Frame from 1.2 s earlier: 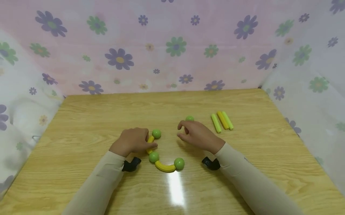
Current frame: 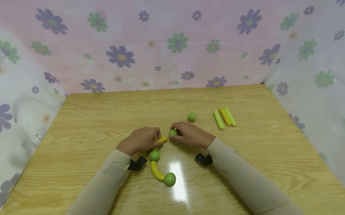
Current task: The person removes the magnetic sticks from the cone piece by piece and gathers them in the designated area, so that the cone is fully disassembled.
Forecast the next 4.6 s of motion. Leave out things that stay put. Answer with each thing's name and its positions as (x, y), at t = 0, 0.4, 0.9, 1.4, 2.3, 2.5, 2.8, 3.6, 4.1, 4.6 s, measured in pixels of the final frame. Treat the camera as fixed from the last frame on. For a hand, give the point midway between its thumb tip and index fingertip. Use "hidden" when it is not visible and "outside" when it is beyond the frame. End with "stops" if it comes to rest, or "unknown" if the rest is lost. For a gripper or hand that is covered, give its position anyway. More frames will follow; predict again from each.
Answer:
green magnetic ball: (173, 134) (188, 119) (202, 112) (202, 115) stops
green magnetic ball: (155, 156) (155, 152) (155, 152) (155, 152) (156, 151) (156, 151) (157, 148) (159, 144) stops
green magnetic ball: (170, 179) (170, 175) (170, 175) (170, 175) (170, 175) (170, 175) (167, 174) (156, 172) stops
curved yellow magnetic stick: (160, 142) (160, 140) (161, 138) (161, 138) (161, 138) (161, 138) (165, 136) (170, 137) (192, 127) (206, 127)
curved yellow magnetic stick: (156, 172) (157, 168) (157, 168) (157, 168) (157, 168) (157, 168) (156, 164) (150, 158) stops
left hand: (164, 144) (164, 143) (165, 140) (165, 140) (161, 150) (160, 150) (162, 149) (164, 146) stops
right hand: (173, 136) (187, 120) (203, 112) (203, 115) (193, 114) (181, 124) (170, 135) (174, 137) (194, 129) (209, 129)

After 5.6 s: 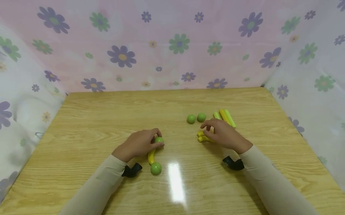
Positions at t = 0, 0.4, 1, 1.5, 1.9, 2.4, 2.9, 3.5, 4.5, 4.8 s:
green magnetic ball: (159, 142) (166, 140) (165, 143) (167, 143) (168, 139) (179, 125) (179, 124) stops
green magnetic ball: (156, 168) (158, 165) (154, 167) (152, 166) (152, 166) (152, 166) (153, 166) (154, 164) (155, 157) (158, 155)
curved yellow magnetic stick: (151, 156) (156, 152) (154, 151) (155, 150) (155, 150) (155, 149) (155, 149) (157, 148) (164, 148) (171, 150)
left hand: (166, 143) (166, 141) (161, 150) (162, 150) (161, 150) (162, 150) (162, 149) (164, 148) (163, 159) (165, 158)
right hand: (206, 131) (184, 136) (166, 145) (166, 144) (169, 139) (180, 126) (181, 124) (180, 125) (171, 151) (174, 153)

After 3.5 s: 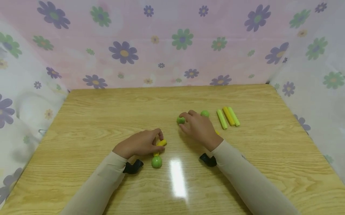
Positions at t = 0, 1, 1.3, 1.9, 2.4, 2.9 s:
green magnetic ball: (157, 162) (158, 155) (161, 153) (162, 154) (162, 154) (168, 130)
curved yellow magnetic stick: (159, 146) (167, 147) (173, 149) (194, 147) (211, 143) (210, 143)
left hand: (166, 146) (166, 157) (168, 156) (168, 157) (169, 156) (174, 132)
right hand: (183, 123) (174, 149) (176, 151) (198, 150) (216, 146) (215, 146)

